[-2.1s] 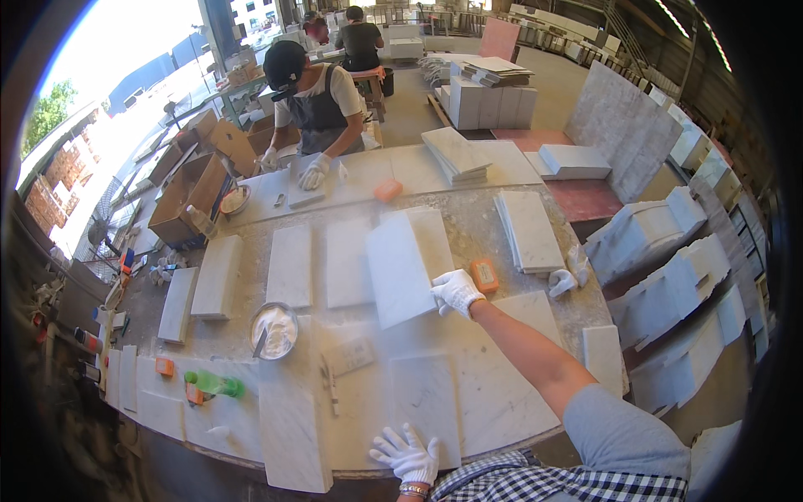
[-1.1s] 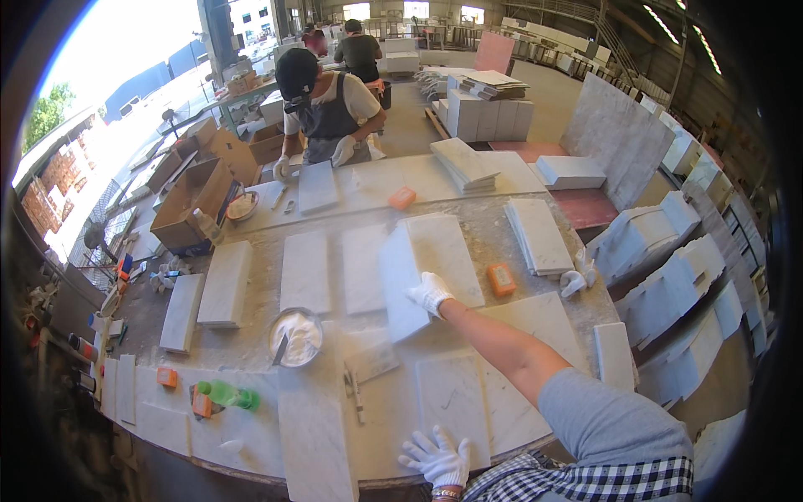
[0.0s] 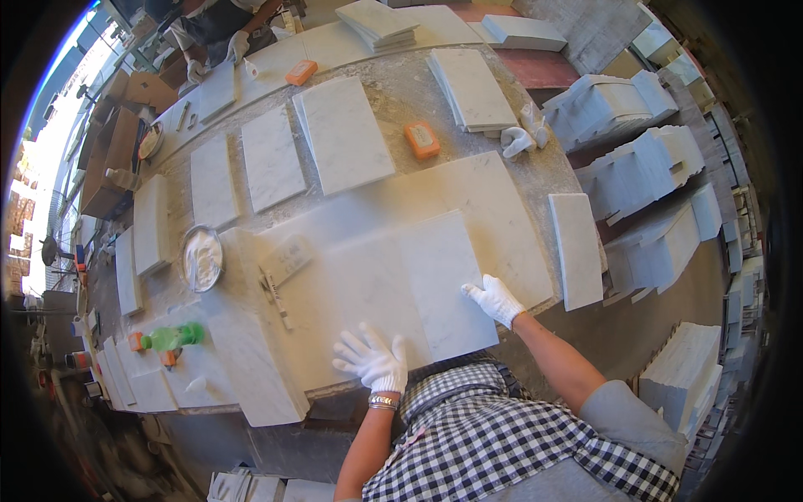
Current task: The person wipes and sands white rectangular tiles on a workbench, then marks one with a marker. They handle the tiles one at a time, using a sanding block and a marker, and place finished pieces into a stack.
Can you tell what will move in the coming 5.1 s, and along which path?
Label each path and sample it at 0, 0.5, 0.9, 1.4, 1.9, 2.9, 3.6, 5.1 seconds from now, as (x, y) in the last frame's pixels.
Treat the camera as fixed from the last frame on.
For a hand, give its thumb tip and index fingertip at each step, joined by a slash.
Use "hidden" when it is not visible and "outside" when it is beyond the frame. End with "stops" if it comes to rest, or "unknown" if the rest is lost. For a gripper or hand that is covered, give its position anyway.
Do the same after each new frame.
white marble tile: (449, 286) (425, 299) stops
white marble tile: (346, 133) (346, 133) (346, 133) (346, 133) (342, 133) (506, 265) (494, 288) (489, 292)
left hand: (398, 340)/(360, 327) (373, 345)/(337, 329) (371, 335)/(338, 318) (335, 243)/(306, 236) (369, 299)/(342, 280) (354, 300)/(333, 281) (347, 297)/(327, 277) (381, 400)/(383, 394)
right hand: (466, 289)/(475, 288) (443, 297)/(465, 295) (396, 171)/(412, 165) (392, 172)/(408, 165) (390, 160)/(408, 162) (520, 292)/(519, 284) (499, 302)/(519, 312) (439, 273)/(449, 235)

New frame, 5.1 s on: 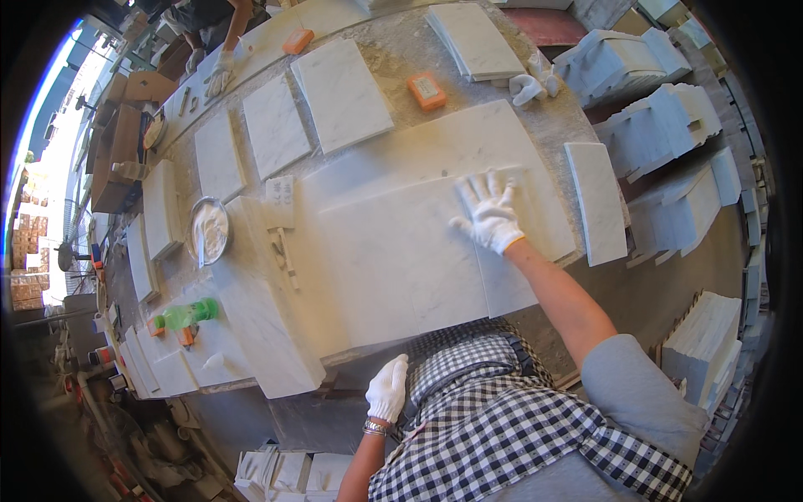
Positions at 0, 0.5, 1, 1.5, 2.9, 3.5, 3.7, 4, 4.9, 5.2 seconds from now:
white marble tile: (508, 245) (502, 242) (506, 236) (431, 250) (440, 264) (584, 205) (581, 204) (598, 193) stops
left hand: (400, 365)/(403, 359) (483, 330)/(486, 325) (495, 319)/(501, 308) (421, 319)/(449, 324) (442, 315)/(454, 316) (459, 305)/(474, 310) (470, 300)/(480, 307) (451, 272)/(459, 274) (337, 137)/(354, 143) (364, 175)/(374, 182)
right hand: (454, 228)/(463, 188) (535, 282)/(541, 274) (528, 254)/(516, 256) (455, 288)/(449, 282) (454, 256)/(452, 250) (592, 202)/(587, 196) (594, 202)/(599, 205) (602, 173)/(604, 173) (385, 122)/(385, 130) (395, 110)/(387, 119)

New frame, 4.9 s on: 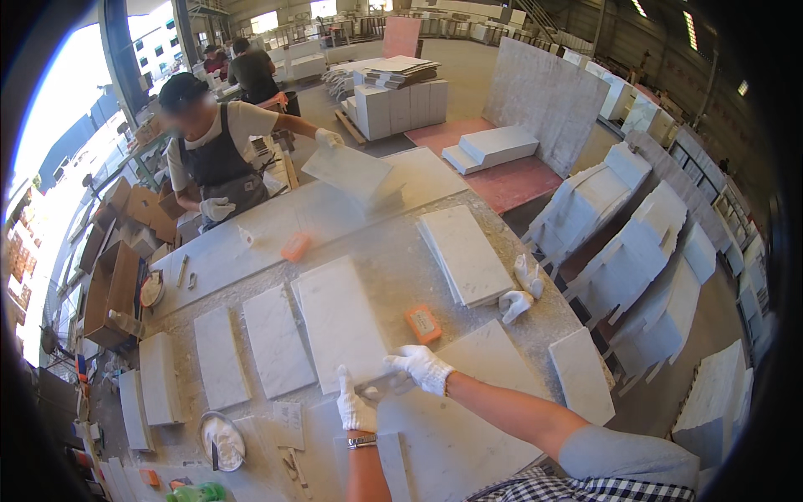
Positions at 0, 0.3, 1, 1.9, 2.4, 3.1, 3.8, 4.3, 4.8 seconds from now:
white marble tile: (341, 323) (364, 354) (450, 465) (431, 471) stops
white marble tile: hidden hidden (343, 321) (343, 321) (341, 321) (339, 319) (510, 440) (487, 447) (492, 446)
left hand: (341, 368)/(356, 371) (370, 413)/(379, 415) outside (387, 486)/(388, 475) (342, 378)/(331, 370) (344, 350)/(345, 347) (384, 499)/(351, 491) (368, 497)/(332, 499) (374, 501)/outside
right hand: (386, 357)/(385, 359) (397, 355)/(389, 358) (460, 443)/(455, 440) (397, 369)/(410, 339) (379, 370)/(390, 344) (399, 343)/(393, 342) (525, 423)/(521, 419) (498, 432)/(516, 428) (484, 403)/(488, 380)

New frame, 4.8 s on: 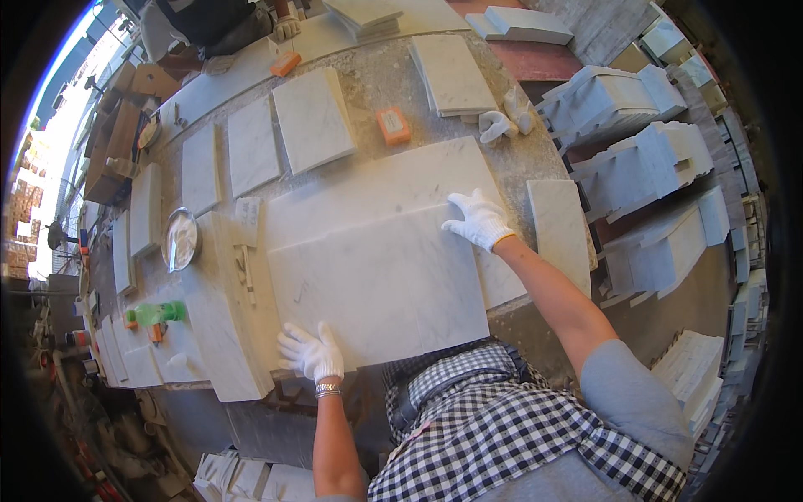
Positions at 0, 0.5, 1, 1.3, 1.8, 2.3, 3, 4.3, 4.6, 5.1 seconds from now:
white marble tile: (447, 276) (446, 281) (445, 280) (445, 280) (445, 280) (445, 280) (442, 273) (444, 276) (422, 277) (232, 285)
left hand: (322, 327)/(285, 328) (355, 371)/(306, 333) unknown
right hand: (448, 225)/(457, 203) (397, 239)/(398, 213) (383, 244)/(388, 223) (385, 248)/(387, 219) (468, 294)/(479, 277) (495, 322)/(495, 305) (482, 332)/(480, 305) (458, 270)/(452, 267) (454, 281)/(449, 271) (332, 287)/(330, 270)

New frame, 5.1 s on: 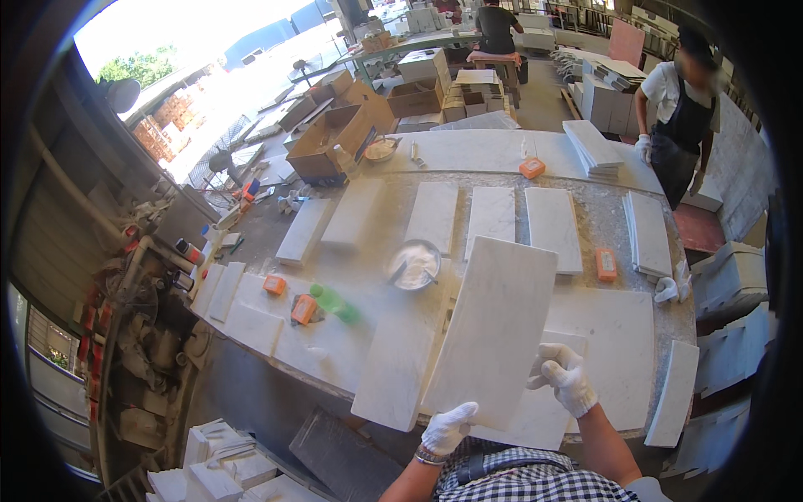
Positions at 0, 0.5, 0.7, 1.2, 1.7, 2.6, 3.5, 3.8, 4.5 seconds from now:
white marble tile: (492, 331) (348, 222) (348, 215) (354, 205) (353, 212) stops
green plastic bottle: (335, 304) (335, 304) (335, 304) (335, 304) (335, 304) (333, 260) (340, 257) stops
left hand: (469, 401)/(470, 399) (344, 257)/(350, 257) (348, 244)/(349, 243) (347, 226)/(348, 228) (310, 252)/(305, 271) (344, 271)/(329, 262) (335, 270)/(314, 263) (303, 233)/(295, 230) (334, 224)/(315, 222)
right hand: (547, 368)/(541, 356) (520, 377)/(546, 355) (520, 383)/(548, 359) (522, 392)/(549, 365) (524, 396)/(552, 368) (527, 389)/(552, 362) (519, 385)/(544, 360) unknown

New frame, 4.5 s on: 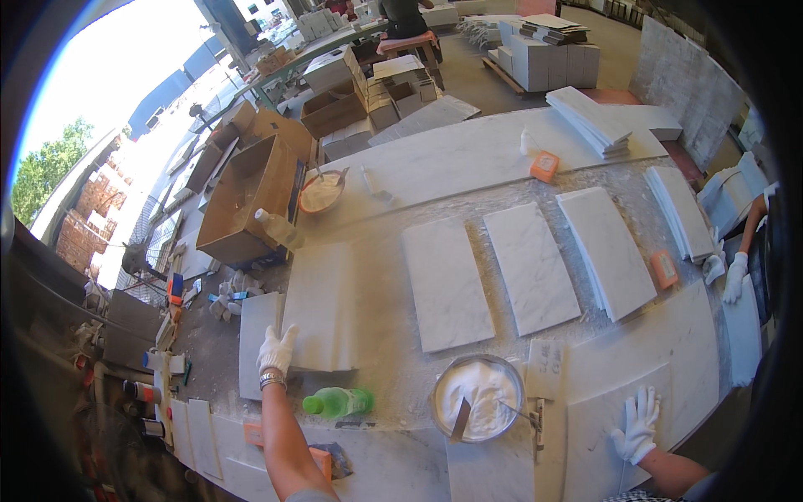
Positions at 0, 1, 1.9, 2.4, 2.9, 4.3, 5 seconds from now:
white marble tile: (607, 251) (607, 251) (607, 251) (607, 251) (603, 248) (678, 404) (674, 404)
left hand: (296, 327)/(269, 327) (291, 370)/(270, 351) (612, 424)/(597, 404) (614, 426)/(596, 406) (615, 428)/(595, 410) (610, 422)/(599, 402) (601, 421)/(594, 402)
right hand: (614, 437)/(633, 402) (592, 431)/(610, 399) (639, 368)/(655, 339) (606, 301)/(624, 282) (616, 281)/(612, 277) (678, 427)/(677, 425) (685, 388)/(685, 391)

